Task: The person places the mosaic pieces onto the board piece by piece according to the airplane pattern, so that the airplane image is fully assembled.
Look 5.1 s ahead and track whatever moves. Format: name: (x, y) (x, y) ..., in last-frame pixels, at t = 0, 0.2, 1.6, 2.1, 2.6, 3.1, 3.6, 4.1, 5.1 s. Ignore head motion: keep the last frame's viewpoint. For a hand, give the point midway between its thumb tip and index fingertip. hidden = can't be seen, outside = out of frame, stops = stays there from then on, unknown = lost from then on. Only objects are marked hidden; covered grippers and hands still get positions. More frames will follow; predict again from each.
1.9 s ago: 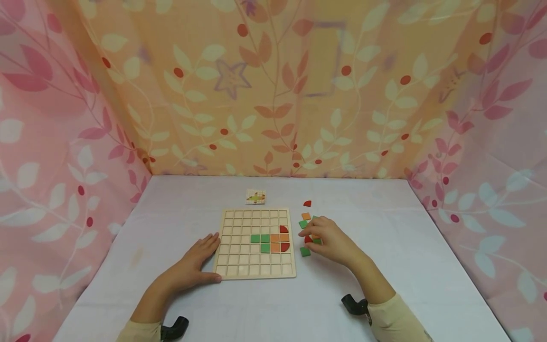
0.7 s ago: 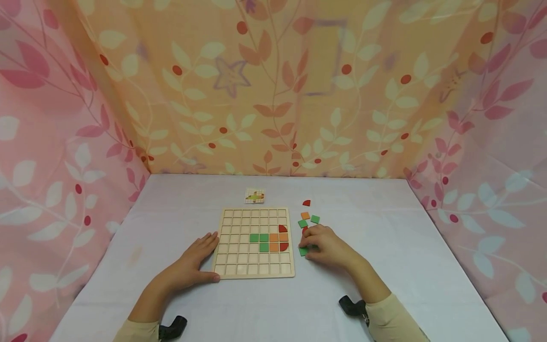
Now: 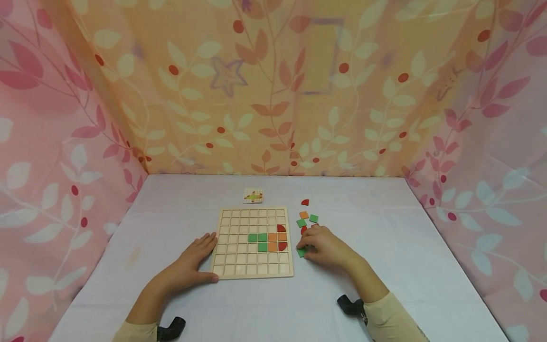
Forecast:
green square tile: (302, 253) (302, 252) (277, 232) (261, 237) (253, 245) stops
right hand: (300, 256) (300, 255) (274, 235) (258, 237) (250, 248) (248, 250) (248, 250) (264, 237) (305, 240)

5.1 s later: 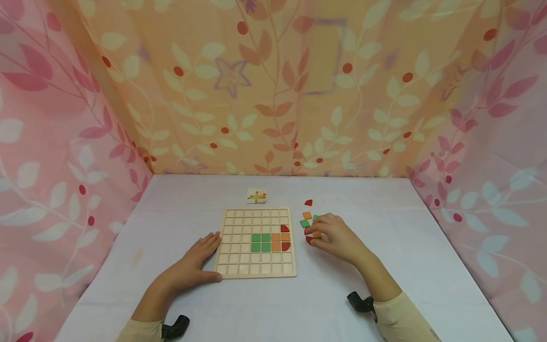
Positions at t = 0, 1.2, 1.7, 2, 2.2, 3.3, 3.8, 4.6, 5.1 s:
green square tile: hidden (317, 243) (318, 244) (318, 244) (318, 245) (289, 233) (267, 233) (248, 235) (246, 237)
right hand: (308, 240) (319, 246) (319, 246) (319, 247) (320, 247) (291, 236) (266, 235) (246, 237) (245, 239)

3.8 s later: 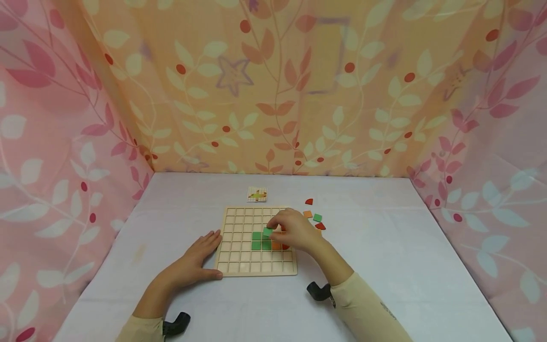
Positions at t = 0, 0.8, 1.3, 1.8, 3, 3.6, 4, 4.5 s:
green square tile: (268, 232) (249, 233) stops
right hand: (267, 234) (247, 236) (246, 237) (244, 238) (252, 229) (286, 208) (307, 204) (314, 210)

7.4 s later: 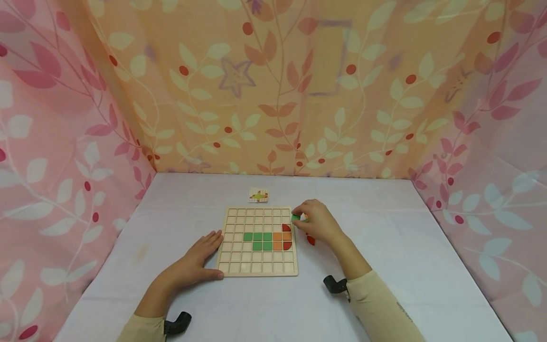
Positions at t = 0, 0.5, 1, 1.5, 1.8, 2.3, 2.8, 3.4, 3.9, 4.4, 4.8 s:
green square tile: (296, 219) (278, 224) (263, 228) (254, 233) (249, 239) (247, 242) stops
right hand: (292, 220) (273, 226) (258, 230) (248, 237) (243, 241) (241, 245) (241, 247) (240, 249) (240, 249) (247, 240) (261, 233)

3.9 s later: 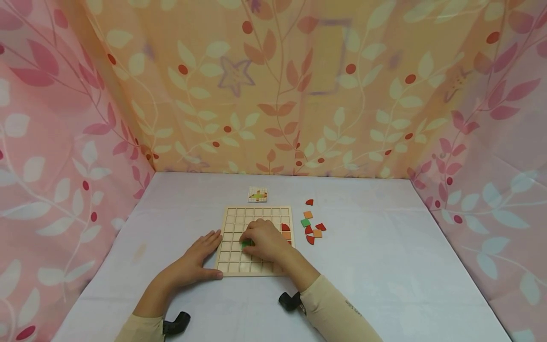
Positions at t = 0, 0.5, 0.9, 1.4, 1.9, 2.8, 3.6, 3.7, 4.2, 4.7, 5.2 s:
green square tile: (305, 222) (305, 222) (305, 222) hidden hidden (305, 221) (302, 222) (303, 222) (301, 220) (288, 219) (268, 225)
right hand: (239, 248) (246, 239) (260, 232) (284, 225) (301, 220) (303, 224) (299, 224) (299, 224) (298, 220) (285, 221) (265, 227)

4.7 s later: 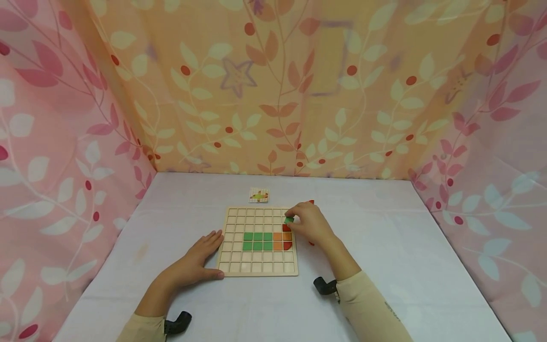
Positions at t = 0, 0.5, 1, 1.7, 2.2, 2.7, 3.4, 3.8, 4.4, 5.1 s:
green square tile: (289, 219) (270, 225) (252, 232) (238, 242) stops
right hand: (286, 221) (266, 227) (248, 234) (232, 244) (232, 247) (232, 249) (242, 242) (262, 237) (292, 229) (307, 222)

